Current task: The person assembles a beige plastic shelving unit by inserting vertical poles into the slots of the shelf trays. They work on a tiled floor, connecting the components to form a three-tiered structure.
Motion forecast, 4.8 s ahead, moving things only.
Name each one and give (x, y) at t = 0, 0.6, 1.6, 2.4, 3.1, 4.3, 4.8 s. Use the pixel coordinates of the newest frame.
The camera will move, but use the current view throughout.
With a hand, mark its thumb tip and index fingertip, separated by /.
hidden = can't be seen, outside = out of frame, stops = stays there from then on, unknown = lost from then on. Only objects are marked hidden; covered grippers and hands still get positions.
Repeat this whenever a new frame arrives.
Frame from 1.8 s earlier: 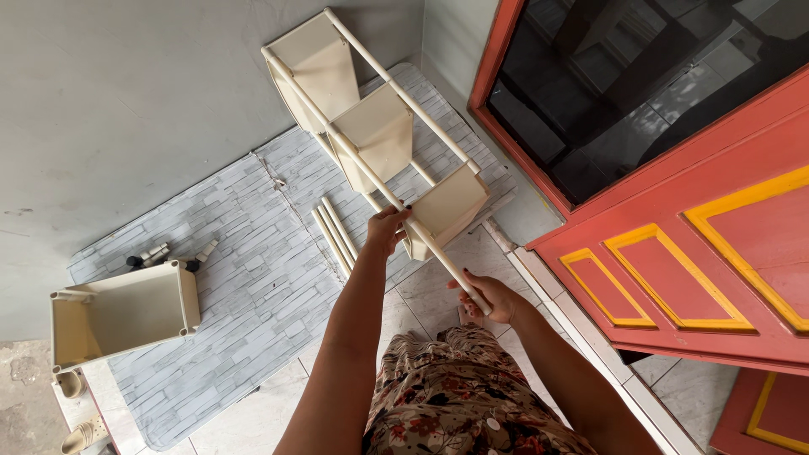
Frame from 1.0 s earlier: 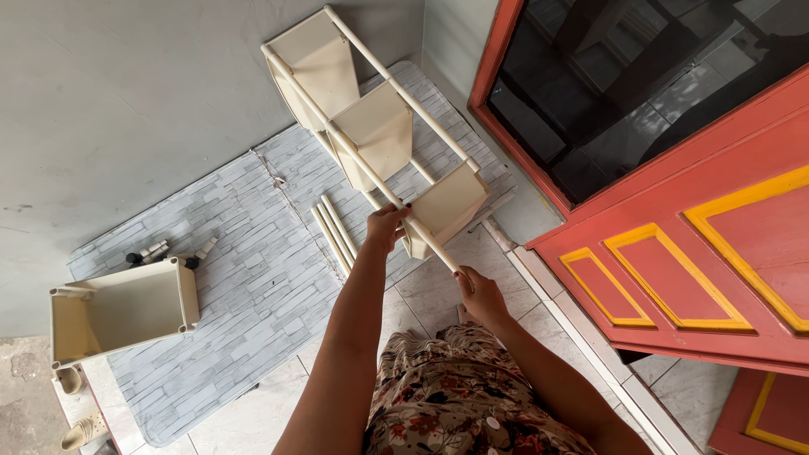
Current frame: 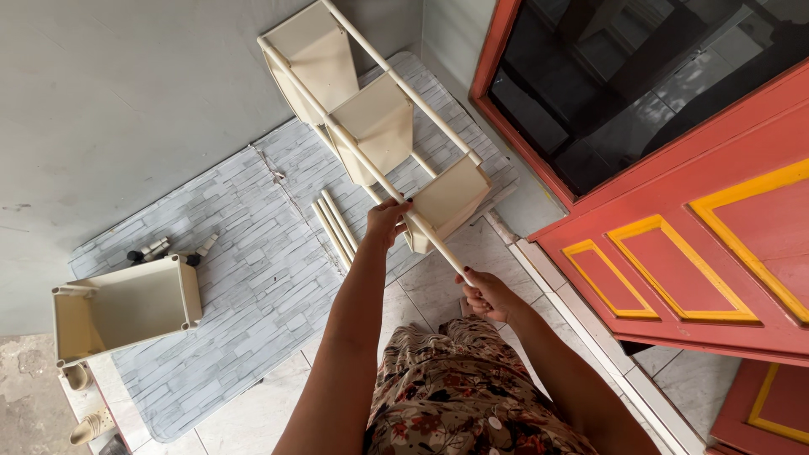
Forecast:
beige plastic pole: (455, 263) (455, 261) (458, 263) (462, 268) (473, 241) (324, 244) (303, 246)
left hand: (410, 204)/(409, 200) (408, 203)/(407, 199) (410, 201)/(408, 197) (412, 203)/(411, 200) (415, 204)/(414, 201) (333, 242)/(321, 234) (314, 248)/(298, 244)
right hand: (468, 268)/(460, 284) (462, 275)/(471, 277) (470, 273)/(466, 277) (479, 269)/(464, 291) (496, 277)/(486, 279) (373, 231)/(364, 211) (357, 195)/(344, 178)

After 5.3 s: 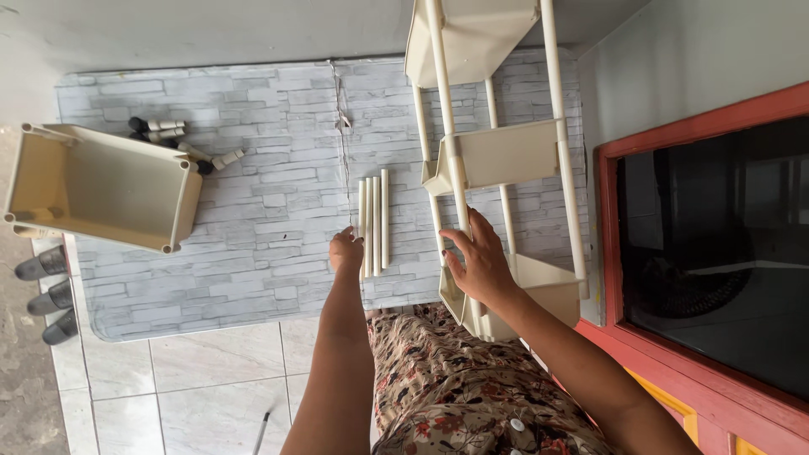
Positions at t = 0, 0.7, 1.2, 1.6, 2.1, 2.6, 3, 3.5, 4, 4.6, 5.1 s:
beige plastic shelving unit: (496, 154) (496, 154) (496, 154) (497, 151) (507, 161) (503, 167) (486, 162) (478, 155) (480, 177) (484, 180) (506, 189)
beige plastic pole: (362, 227) (383, 268) stops
beige plastic shelf tray: (525, 298) (525, 298) (525, 298) (531, 279) (531, 282) (532, 298) (515, 294) (506, 282) (511, 319) (515, 332) (527, 340)
left hand: (363, 236)/(352, 221) (392, 277)/(386, 262) (448, 265)/(450, 257) (480, 240)/(490, 244) (503, 250)/(505, 249) (486, 255)/(487, 254) (454, 237)/(448, 235) (480, 224)/(470, 209) (566, 258)/(563, 254) (554, 253)/(557, 252) (493, 218)/(494, 203)
right hand: (446, 255)/(445, 233) (512, 288)/(516, 269) (513, 329)/(527, 303) (499, 317)/(516, 282) (501, 319)/(511, 262) (498, 338)/(506, 280) (552, 321)/(566, 290) (570, 290)/(571, 271) (547, 293)/(551, 272) (552, 303)/(545, 298) (577, 301)/(600, 283)

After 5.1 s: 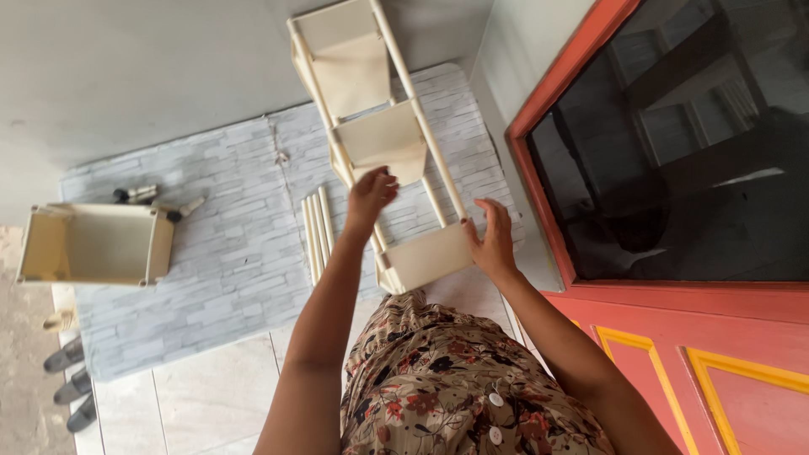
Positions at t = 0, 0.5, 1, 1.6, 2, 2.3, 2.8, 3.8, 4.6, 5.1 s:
beige plastic shelving unit: (379, 145) (374, 129) (374, 135) (385, 140) (391, 151) (390, 160) (397, 158) (399, 150) stops
beige plastic shelf tray: (427, 257) (426, 230) (426, 230) (428, 251) (420, 266) (430, 257) (435, 252) (440, 242) (442, 241) (448, 238)
left hand: (383, 175)/(386, 167) (339, 219)/(338, 211) (340, 219)/(340, 214) (372, 243)/(371, 249) (368, 249)/(370, 247) (370, 243)/(368, 239) (375, 239)/(370, 230) (380, 220)/(382, 224) (378, 228)/(376, 227) (358, 232)/(362, 231)
right hand: (464, 220)/(475, 200) (384, 216)/(386, 200) (377, 225)/(380, 210) (404, 227)/(406, 210) (457, 210)/(449, 196) (478, 195)/(469, 182) (483, 203)/(481, 180) (405, 269)/(402, 265) (404, 271)/(403, 256) (381, 255)/(385, 235)

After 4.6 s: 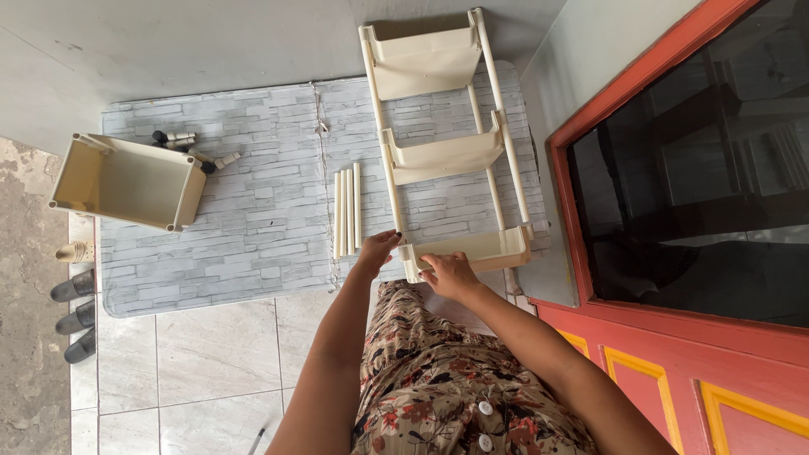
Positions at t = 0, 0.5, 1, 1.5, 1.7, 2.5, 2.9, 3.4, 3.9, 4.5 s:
beige plastic shelving unit: (442, 154) (445, 152) (452, 162) (460, 160) (468, 161) (463, 147) (446, 146) stops
beige plastic shelf tray: (468, 254) (473, 252) (482, 263) (484, 267) (491, 268) (475, 264) (466, 255) (463, 254) (467, 247) (468, 247)
left hand: (405, 228)/(403, 225) (385, 228)/(388, 227) (386, 221)/(388, 221) (398, 237)/(387, 231) (405, 236)/(405, 230) (417, 224)/(419, 216) (416, 217)/(413, 205) (418, 217)/(421, 210) (424, 202)/(426, 206) (424, 204)/(428, 205)
right hand: (423, 274)/(424, 259) (402, 253)/(409, 234) (408, 261)/(407, 252) (425, 263)/(420, 255) (444, 262)/(435, 247) (504, 235)/(494, 212) (507, 225)/(496, 206) (470, 234)/(468, 223) (458, 234)/(446, 222) (459, 230)/(448, 222)

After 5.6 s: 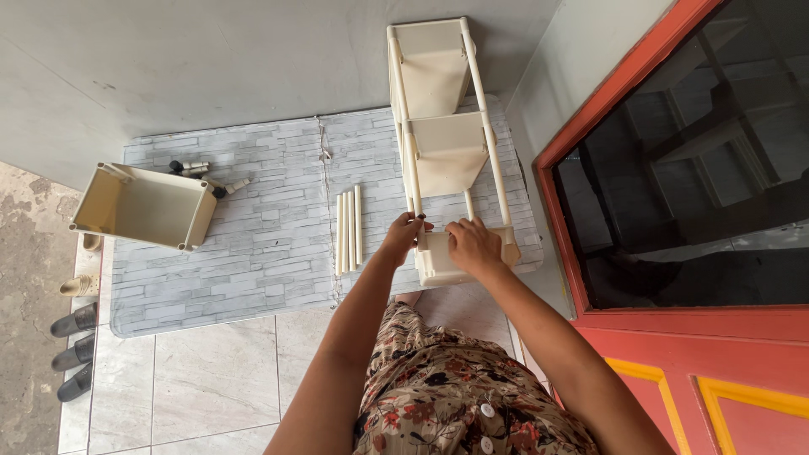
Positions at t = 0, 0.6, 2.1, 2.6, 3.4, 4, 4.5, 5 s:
beige plastic shelving unit: (447, 152) (449, 150) (439, 127) stops
beige plastic shelf tray: (465, 257) (467, 255) (431, 272) (391, 288) (179, 252) (139, 237) (45, 227) (30, 214)
left hand: (424, 214)/(426, 213) (425, 215)/(429, 214) (378, 229)/(364, 235) (327, 271)/(335, 279) (124, 268)/(140, 260) (104, 282)/(97, 260) (4, 267)/outside outside
right hand: (453, 238)/(450, 232) (420, 259)/(438, 235) (460, 264)/(470, 255) (434, 276)/(444, 260) (252, 270)/(259, 230) (238, 252)/(253, 224) (164, 249)/(177, 230) (140, 249)/(158, 228)

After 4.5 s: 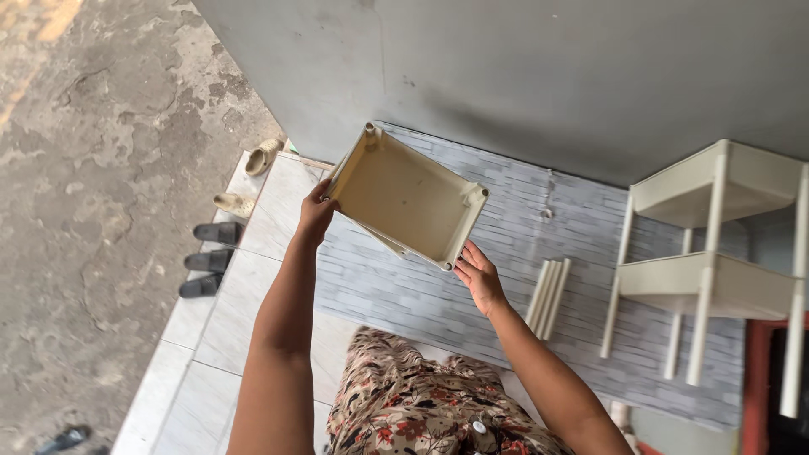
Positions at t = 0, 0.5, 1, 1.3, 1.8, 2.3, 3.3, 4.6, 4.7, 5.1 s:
beige plastic shelf tray: (406, 197) (379, 176) (386, 186) (388, 185) (387, 187) (391, 190) (386, 177) stops
left hand: (341, 203)/(334, 174) (317, 170)/(318, 146) (322, 181)/(330, 163) (326, 175)/(332, 158) (331, 166)/(335, 158) (335, 166)/(339, 158) (435, 197)/(433, 182) (639, 306)/(630, 295) stops
right hand: (460, 259)/(464, 241) (413, 232)/(426, 217) (416, 245)/(429, 234) (417, 239)/(431, 231) (413, 237)/(431, 233) (421, 244)/(432, 235) (495, 290)/(500, 283) (692, 362)/(690, 359) (690, 358)/(681, 354) (700, 359)/(694, 344)

